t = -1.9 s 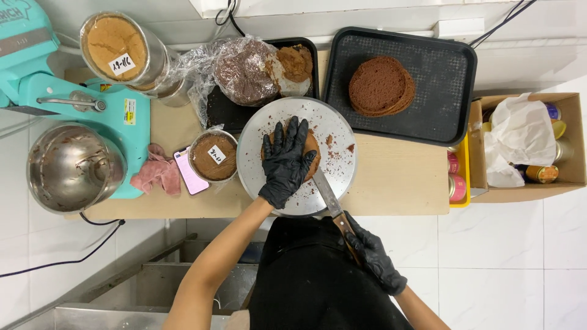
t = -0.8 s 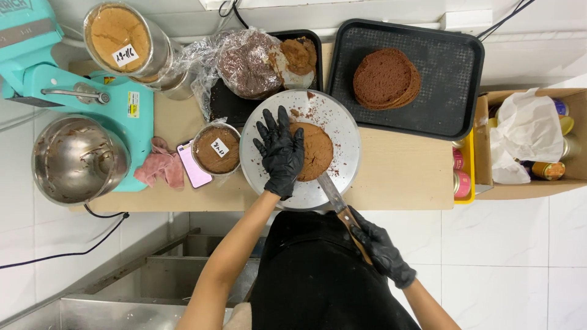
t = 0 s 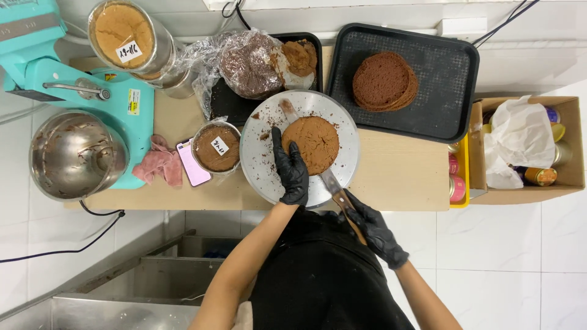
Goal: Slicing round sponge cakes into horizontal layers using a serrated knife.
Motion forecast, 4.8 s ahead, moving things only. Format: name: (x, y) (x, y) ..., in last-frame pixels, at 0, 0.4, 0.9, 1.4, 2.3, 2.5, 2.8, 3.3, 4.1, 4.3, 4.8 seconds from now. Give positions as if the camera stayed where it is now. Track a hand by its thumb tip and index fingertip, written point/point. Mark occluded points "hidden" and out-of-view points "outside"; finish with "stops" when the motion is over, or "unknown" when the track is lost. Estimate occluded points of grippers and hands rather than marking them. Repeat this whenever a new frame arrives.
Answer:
serrated knife with wooden handle: (325, 172) (315, 162) (309, 148) (310, 144) (285, 153) (317, 154) (429, 176) (390, 180) (339, 150) (334, 140) (329, 151)
round chocolate sponge cake: (310, 146) (309, 144) (313, 143) (310, 138) (305, 134) stops
light brown cake top slice: hidden hidden hidden hidden (312, 130) (338, 128) (424, 133) (440, 111) stops
left hand: (293, 144)/(277, 130) (295, 148)/(273, 135) (293, 138)/(286, 125) (292, 145)/(278, 132) (281, 123)/(306, 122) (335, 127)/(342, 123) (417, 126)/(419, 123) (359, 159)/(368, 140) (317, 138)/(316, 108) (316, 138)/(314, 106) (314, 134)/(308, 104)
right hand: (349, 214)/(345, 196) (336, 201)/(334, 183) (332, 197)/(331, 181) (331, 193)/(327, 178) (331, 198)/(315, 193) (362, 218)/(344, 202) (437, 244)/(420, 219) (397, 224)/(393, 206) (353, 188)/(349, 173) (351, 181)/(346, 166) (347, 190)/(343, 172)

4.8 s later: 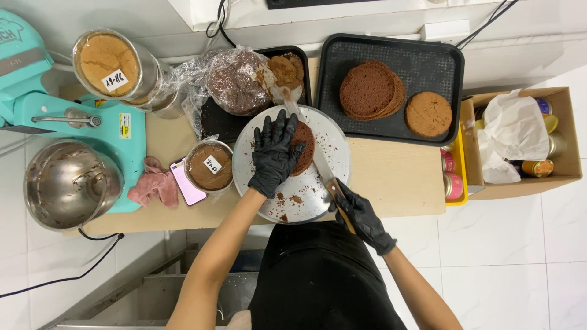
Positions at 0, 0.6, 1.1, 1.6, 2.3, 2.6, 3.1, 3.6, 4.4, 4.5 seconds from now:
serrated knife with wooden handle: (319, 160) (313, 178) (294, 170) (288, 172) (304, 191) (284, 170) (282, 164) (274, 171) (479, 220) (458, 214)
round chocolate sponge cake: (288, 148) (283, 144) (280, 146) (279, 154) (282, 156) (284, 147) (299, 152) stops
dark chocolate cake slice: hidden hidden hidden hidden hidden hidden hidden (303, 150) (423, 110) (424, 106)
left hand: (303, 145)/(295, 116) (299, 142)/(283, 115) (290, 142)/(259, 122) (259, 152)/(253, 138) (266, 168)/(252, 155) (279, 172)/(260, 159) (282, 168)/(266, 154) (266, 151)/(277, 142) (412, 109)/(403, 91) (406, 111)/(401, 87)
right hand: (339, 199)/(335, 181) (331, 215)/(327, 197) (317, 207)/(313, 190) (311, 210)/(307, 195) (325, 222)/(322, 206) (307, 204)/(302, 191) (305, 199)/(303, 185) (314, 212)/(300, 214) (471, 273)/(460, 250) (456, 265)/(447, 246)

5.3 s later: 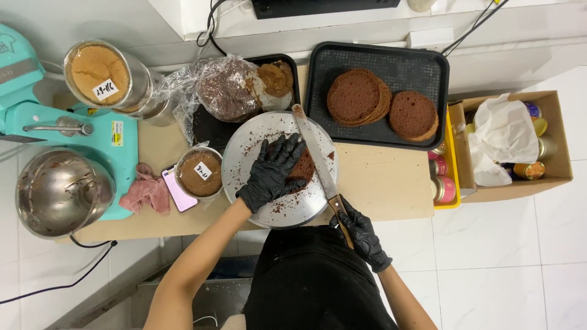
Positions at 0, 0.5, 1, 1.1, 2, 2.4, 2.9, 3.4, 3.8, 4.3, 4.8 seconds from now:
serrated knife with wooden handle: (324, 176) (322, 177) (320, 195) (315, 190) (309, 188) (295, 186) (300, 192) (306, 199) (294, 184) (284, 181) (332, 172)
round chocolate sponge cake: (287, 166) (287, 166) (285, 165) (285, 165) (282, 162) (274, 159) (281, 171) (288, 167) (296, 162) (295, 153) (290, 134)
left hand: (306, 183)/(301, 143) (309, 182)/(305, 143) (310, 173)/(300, 137) (311, 170)/(297, 134) (293, 153)/(292, 127) (283, 148)/(268, 125) (265, 163)/(244, 145) (269, 172)/(255, 157) (282, 183)/(267, 167) (258, 175)/(268, 166) (281, 141)/(276, 133)
right hand: (340, 216)/(338, 198) (337, 216)/(335, 198) (336, 230)/(336, 209) (331, 227)/(331, 210) (332, 223)/(326, 205) (318, 222)/(314, 204) (324, 225)/(318, 209) (323, 233)/(321, 216) (313, 214)/(310, 198) (312, 212)/(304, 205) (360, 217)/(347, 223)

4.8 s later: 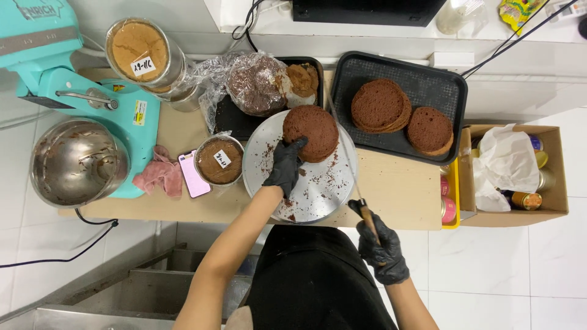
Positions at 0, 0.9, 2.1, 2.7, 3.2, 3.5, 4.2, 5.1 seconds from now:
serrated knife with wooden handle: (351, 174) (359, 186) (376, 231) (359, 230) (360, 230) (355, 228) (339, 220) (365, 229)
round chocolate sponge cake: (310, 134) (302, 155) (297, 155) (297, 155) (297, 155) (297, 155) (297, 155) (294, 164)
round parchment liner: hidden (300, 151) (297, 149) (295, 146) (293, 148) (286, 149) (258, 145) (232, 119)
left hand: (303, 139)/(297, 132) (299, 182)/(304, 173) (303, 181)/(306, 171) (295, 160)/(300, 153) (295, 148)/(298, 145) (274, 133)/(284, 133) (242, 121)/(251, 119) (283, 165)/(266, 144)
right hand: (376, 220)/(362, 224) (376, 231)/(369, 216) (405, 273)/(397, 253) (393, 273)/(384, 254) (390, 268)/(383, 250) (385, 265)/(378, 248) (364, 257)/(358, 242) (379, 272)/(381, 254)

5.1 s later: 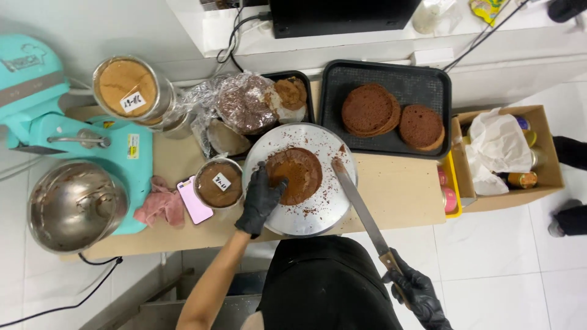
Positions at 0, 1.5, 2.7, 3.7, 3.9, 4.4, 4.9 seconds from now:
serrated knife with wooden handle: (372, 230) (460, 195) (340, 207) (323, 207) (319, 213) (291, 230) (231, 172)
round chocolate sponge cake: (293, 176) (430, 126) stops
left hand: (283, 179)/(263, 160) (414, 124)/(419, 101) (256, 221)/(278, 208) (255, 228)/(272, 211) (256, 228)/(272, 212) (244, 219)/(250, 206) (203, 143)/(205, 133)
right hand: (392, 272)/(391, 254) (457, 230)/(460, 213) (363, 248)/(360, 231) (347, 244)/(343, 228) (346, 251)/(342, 234) (330, 259)/(325, 244) (263, 207)/(254, 183)

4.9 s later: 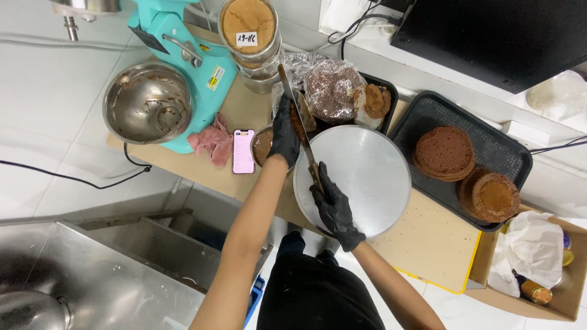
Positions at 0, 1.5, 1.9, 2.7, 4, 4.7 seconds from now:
serrated knife with wooden handle: (305, 144) (374, 162) (368, 164) (365, 163) (370, 155) (371, 161)
chocolate cake slice in plastic wrap: hidden (303, 68) (298, 66) (312, 79) (303, 98) (339, 92)
left hand: (284, 105)/(288, 98) (310, 70)/(307, 67) (308, 75)/(309, 77) (319, 86)/(320, 83) (294, 95)/(297, 92) (314, 109)/(302, 94)
right hand: (315, 191)/(320, 165) (361, 208)/(375, 193) (358, 208)/(371, 194) (359, 209)/(370, 194) (363, 201)/(374, 182) (362, 206)/(374, 188)

